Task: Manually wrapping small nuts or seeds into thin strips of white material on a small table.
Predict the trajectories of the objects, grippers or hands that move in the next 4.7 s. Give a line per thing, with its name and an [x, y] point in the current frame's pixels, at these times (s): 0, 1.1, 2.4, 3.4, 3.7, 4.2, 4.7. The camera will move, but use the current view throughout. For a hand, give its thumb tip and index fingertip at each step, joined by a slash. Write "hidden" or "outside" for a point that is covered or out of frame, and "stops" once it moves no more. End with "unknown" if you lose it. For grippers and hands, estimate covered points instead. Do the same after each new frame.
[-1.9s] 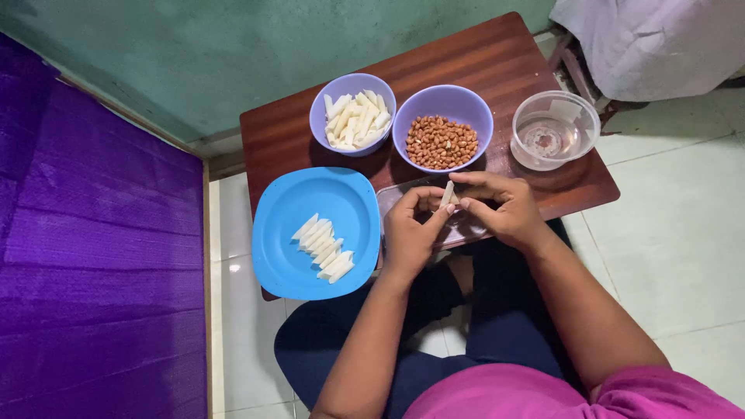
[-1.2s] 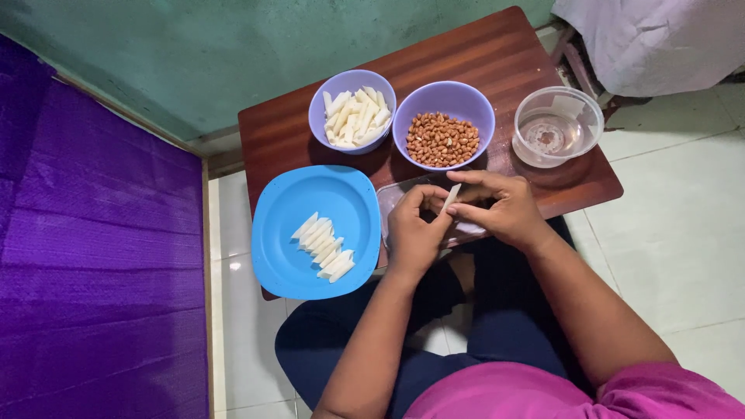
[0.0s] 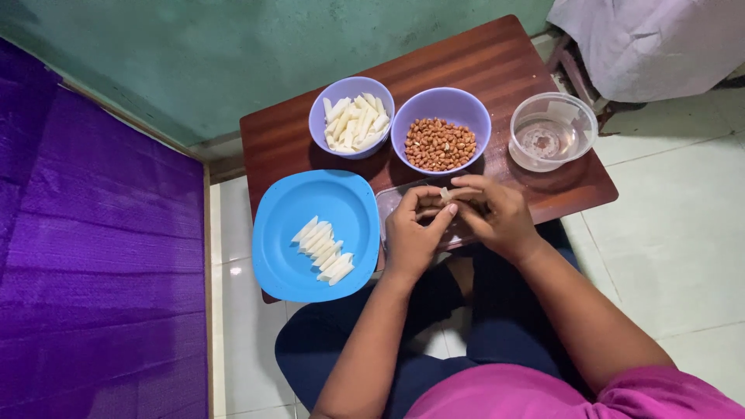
rolled white wrapper: [451, 194] [444, 200] [449, 203] [445, 204] [442, 206] stops
left hand: [452, 209]/[441, 193] [440, 205]/[439, 195] [445, 208]/[448, 202] [449, 208]/[450, 199] [451, 209]/[448, 204] [449, 210]/[446, 208] [448, 213]/[445, 212]
right hand: [453, 204]/[455, 184] [456, 202]/[464, 180] [454, 205]/[463, 169] [455, 209]/[457, 173] [454, 209]/[456, 175] [455, 213]/[454, 177] [453, 218]/[452, 183]

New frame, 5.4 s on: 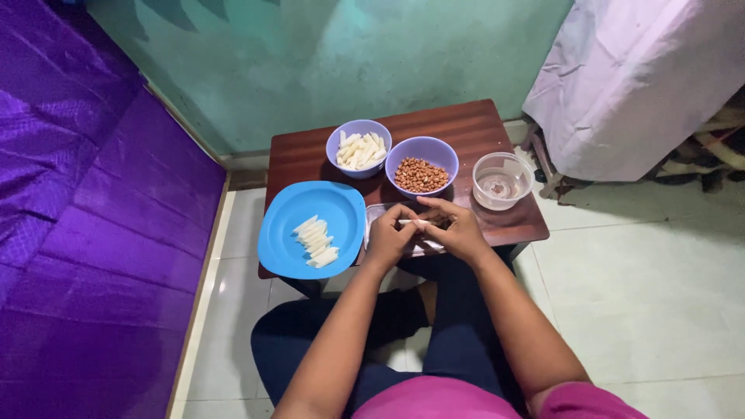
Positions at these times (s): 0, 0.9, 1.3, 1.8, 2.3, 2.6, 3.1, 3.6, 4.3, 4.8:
rolled white wrapper: [411, 221] [422, 213] [437, 204] [354, 202] [285, 207] [293, 216] stops
left hand: [417, 227]/[418, 223] [414, 223]/[412, 213] [414, 221]/[409, 207] [308, 212]/[309, 196] [256, 215]/[257, 197] [265, 223]/[268, 206] [266, 226]/[276, 209] stops
right hand: [420, 230]/[416, 201] [426, 222]/[427, 207] [434, 211]/[439, 199] [350, 206]/[348, 193] [282, 196]/[276, 196] [287, 204]/[281, 206] [289, 203]/[288, 210] [288, 207]/[283, 212] [284, 206]/[270, 199] [278, 201]/[280, 200]

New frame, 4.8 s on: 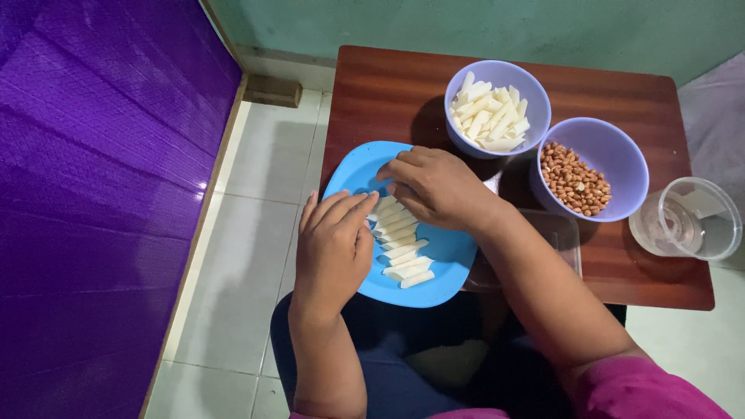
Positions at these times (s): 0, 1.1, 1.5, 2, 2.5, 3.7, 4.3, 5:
left hand: [360, 223]/[375, 195] [354, 227]/[358, 205] [359, 225]/[353, 191] [358, 228]/[357, 202] [353, 238]/[357, 186] [564, 316]/[582, 285] [572, 324]/[569, 298] [570, 331]/[558, 301]
right hand: [388, 184]/[387, 180] [380, 195]/[386, 182] [381, 198]/[389, 183] [381, 200]/[395, 183] [412, 179]/[419, 178] [575, 295]/[586, 272] [579, 300]/[598, 276] [574, 303]/[588, 274]

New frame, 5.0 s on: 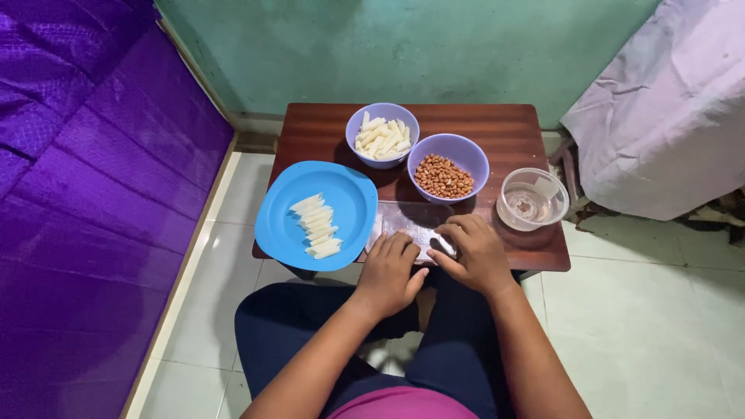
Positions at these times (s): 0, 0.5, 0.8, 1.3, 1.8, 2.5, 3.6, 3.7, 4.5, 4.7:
thin white wrapper piece: hidden hidden hidden [380, 153] [387, 150] [433, 206] [432, 216] stops
left hand: [428, 272]/[416, 250] [423, 266]/[418, 244] [398, 208]/[400, 191] [370, 160]/[374, 154] [369, 154]/[377, 150] [426, 212]/[434, 204] [428, 224]/[424, 216] [426, 225]/[423, 214] [421, 226]/[419, 222] [419, 225]/[417, 222]
right hand: [429, 251]/[438, 231] [441, 243]/[444, 232] [428, 212]/[424, 196] [386, 163]/[390, 153] [387, 159]/[384, 146] [441, 215]/[435, 201] [436, 229]/[434, 210] [436, 229]/[434, 210] [435, 227]/[436, 220] [439, 226]/[437, 219]

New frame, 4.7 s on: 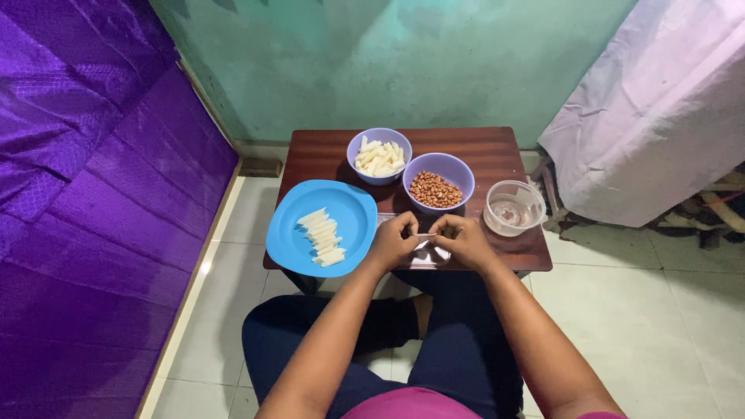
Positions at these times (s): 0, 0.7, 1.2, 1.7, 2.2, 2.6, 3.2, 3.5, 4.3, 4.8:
left hand: [417, 240]/[414, 238] [424, 242]/[424, 235] [423, 241]/[420, 237] [423, 239]/[424, 237] [426, 239]/[420, 239] [419, 240]/[420, 235] [413, 241]/[421, 240] [418, 241]/[423, 241] [421, 240]/[423, 226] [423, 239]/[426, 225]

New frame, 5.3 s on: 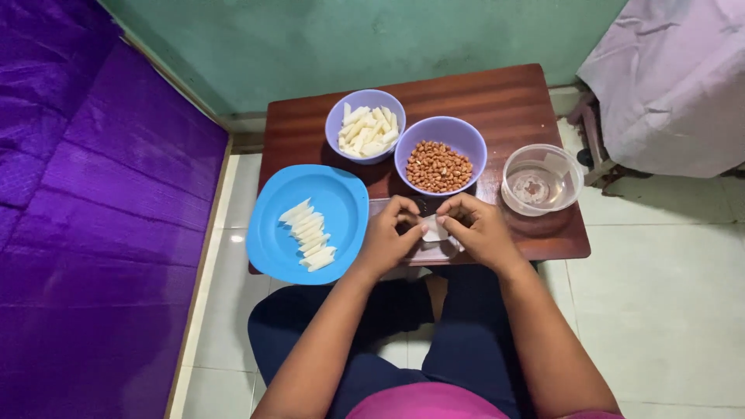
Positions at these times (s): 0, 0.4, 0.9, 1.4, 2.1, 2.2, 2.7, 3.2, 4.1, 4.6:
thin white wrapper piece: [433, 228] [426, 234] [438, 227] [430, 231] [430, 231] [430, 231] [430, 231] [430, 231] [433, 244] [420, 246]
left hand: [425, 231]/[419, 216] [416, 226]/[421, 228] [426, 232]/[438, 226] [419, 247]/[429, 244] [421, 199]/[425, 203] [421, 198]/[424, 201] [425, 194]/[428, 190] [430, 256]/[432, 253] [422, 245]/[420, 240] [412, 241]/[410, 236]
right hand: [443, 224]/[441, 217] [444, 222]/[439, 217] [457, 214]/[452, 216] [460, 210]/[454, 207] [445, 193]/[447, 196] [444, 198]/[448, 200] [434, 208]/[442, 205] [437, 249]/[434, 253] [445, 249]/[445, 246] [425, 238]/[426, 234]

